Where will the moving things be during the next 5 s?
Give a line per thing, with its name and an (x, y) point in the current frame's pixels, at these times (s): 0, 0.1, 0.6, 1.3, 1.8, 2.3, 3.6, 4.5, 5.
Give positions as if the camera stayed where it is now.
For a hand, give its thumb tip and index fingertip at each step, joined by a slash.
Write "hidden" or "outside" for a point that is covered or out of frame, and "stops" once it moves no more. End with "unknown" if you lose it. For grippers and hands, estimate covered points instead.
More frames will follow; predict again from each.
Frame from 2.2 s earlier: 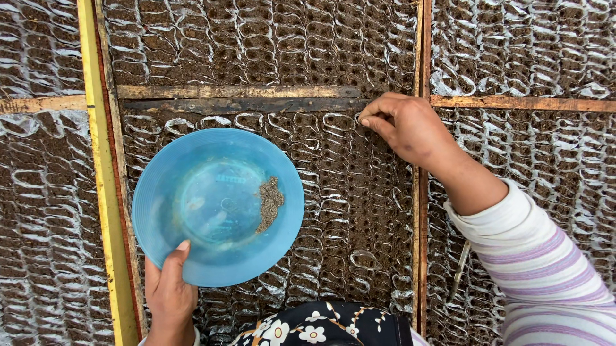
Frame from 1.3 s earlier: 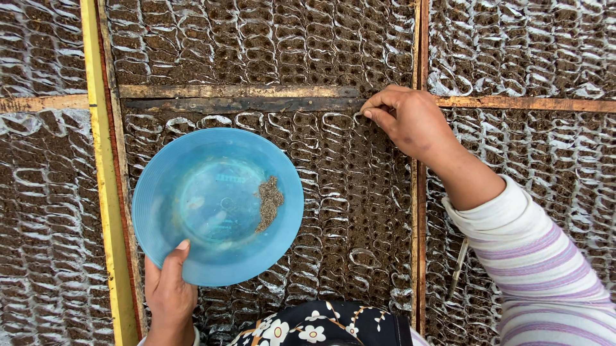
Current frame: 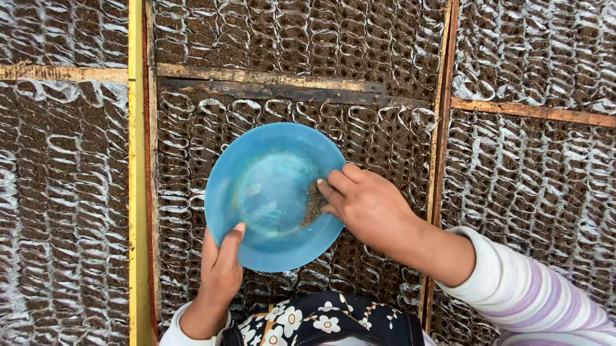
left hand: (241, 231)/(241, 213) (240, 229)/(237, 206) (243, 235)/(244, 219) (238, 227)/(234, 202) (235, 227)/(233, 204) (234, 226)/(231, 198) (232, 227)/(228, 201) (233, 227)/(230, 203) (238, 229)/(239, 208)
right hand: (324, 214)/(323, 180) (325, 201)/(326, 185) (325, 212)/(320, 208) (369, 127)/(369, 122) (371, 123)/(370, 119) (373, 123)/(372, 120) (369, 144)/(362, 140) (366, 152)/(360, 146) (316, 200)/(325, 200)

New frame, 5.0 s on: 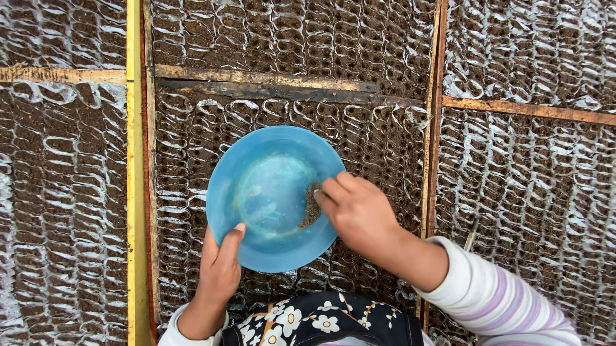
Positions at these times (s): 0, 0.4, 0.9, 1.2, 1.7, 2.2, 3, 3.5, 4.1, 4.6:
left hand: (239, 228)/(240, 207) (239, 226)/(240, 207) (235, 225)/(232, 202) (233, 224)/(230, 198) (233, 225)/(227, 198) (231, 225)/(226, 200) (231, 226)/(226, 200) (231, 225)/(226, 198) (231, 225)/(225, 196) (235, 226)/(232, 200)
right hand: (316, 197)/(325, 197) (326, 213)/(317, 204) (363, 157)/(360, 151) (365, 156)/(361, 149) (366, 156)/(362, 150) (366, 158)/(363, 153) (365, 165)/(361, 159) (365, 170)/(358, 166) (364, 171)/(359, 166) (359, 184)/(352, 177)

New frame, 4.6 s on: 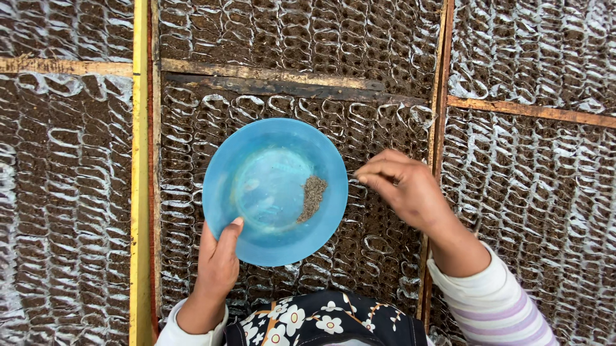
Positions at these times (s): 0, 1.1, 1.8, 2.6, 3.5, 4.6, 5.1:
blue plastic bowl of seeds: (275, 192) (281, 198) (254, 190) (253, 185) (253, 186) stops
left hand: (238, 223)/(235, 197) (243, 225)/(245, 209) (219, 225)/(215, 209) (218, 219)/(213, 199) (218, 227)/(220, 220) (214, 226)/(207, 202) (214, 229)/(209, 210)
right hand: (361, 183)/(355, 176) (318, 215)/(311, 209) (368, 184)/(364, 177) (369, 188)/(367, 184) (370, 203)/(365, 198) (369, 214)/(363, 207) (369, 211)/(364, 204)

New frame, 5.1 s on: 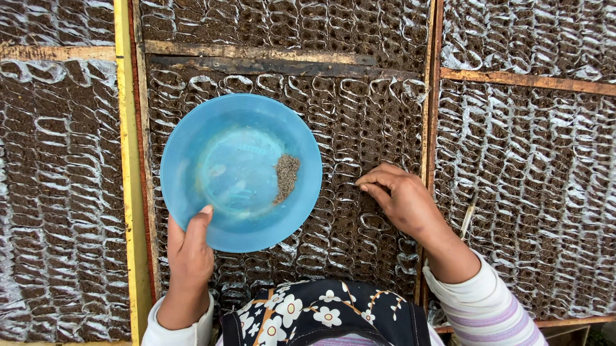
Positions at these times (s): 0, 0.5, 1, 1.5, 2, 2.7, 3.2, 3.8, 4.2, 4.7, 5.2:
blue plastic bowl of seeds: (242, 173) (244, 175) (269, 188) (272, 191) (235, 170) (230, 170) (228, 172) (228, 173) (227, 173) (227, 175) (225, 180)
left hand: (206, 213)/(201, 194) (208, 214)/(202, 195) (233, 221)/(228, 192) (236, 222)/(238, 197) (200, 216)/(205, 200) (196, 212)/(197, 194) (191, 216)/(187, 198) (191, 215)/(186, 196) (192, 217)/(186, 202) (191, 220)/(187, 205) (191, 222)/(188, 210)
right hand: (362, 189)/(357, 183) (360, 201)/(350, 195) (340, 199)/(337, 179) (314, 199)/(315, 186) (366, 199)/(364, 199) (361, 196)/(359, 195) (360, 206)/(356, 204) (361, 205)/(358, 204) (358, 215)/(356, 212) (358, 212)/(355, 210) (352, 225)/(351, 223)

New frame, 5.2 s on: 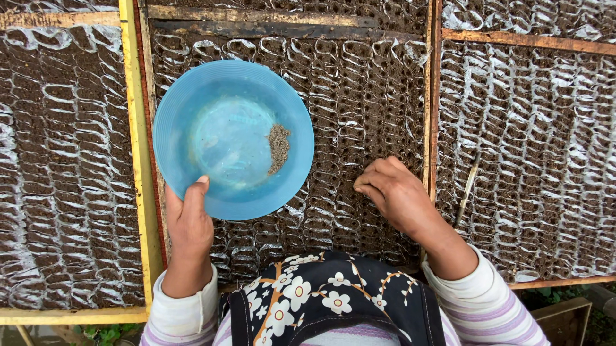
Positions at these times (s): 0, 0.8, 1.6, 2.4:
blue plastic bowl of seeds: (234, 140) (277, 166) (239, 156) (226, 160)
left hand: (202, 181)/(198, 169) (241, 197)/(248, 176) (212, 198)/(220, 178) (195, 203)/(187, 177)
right hand: (358, 186)/(357, 185) (338, 177)/(337, 166) (366, 186)/(366, 186) (363, 202)/(362, 199)

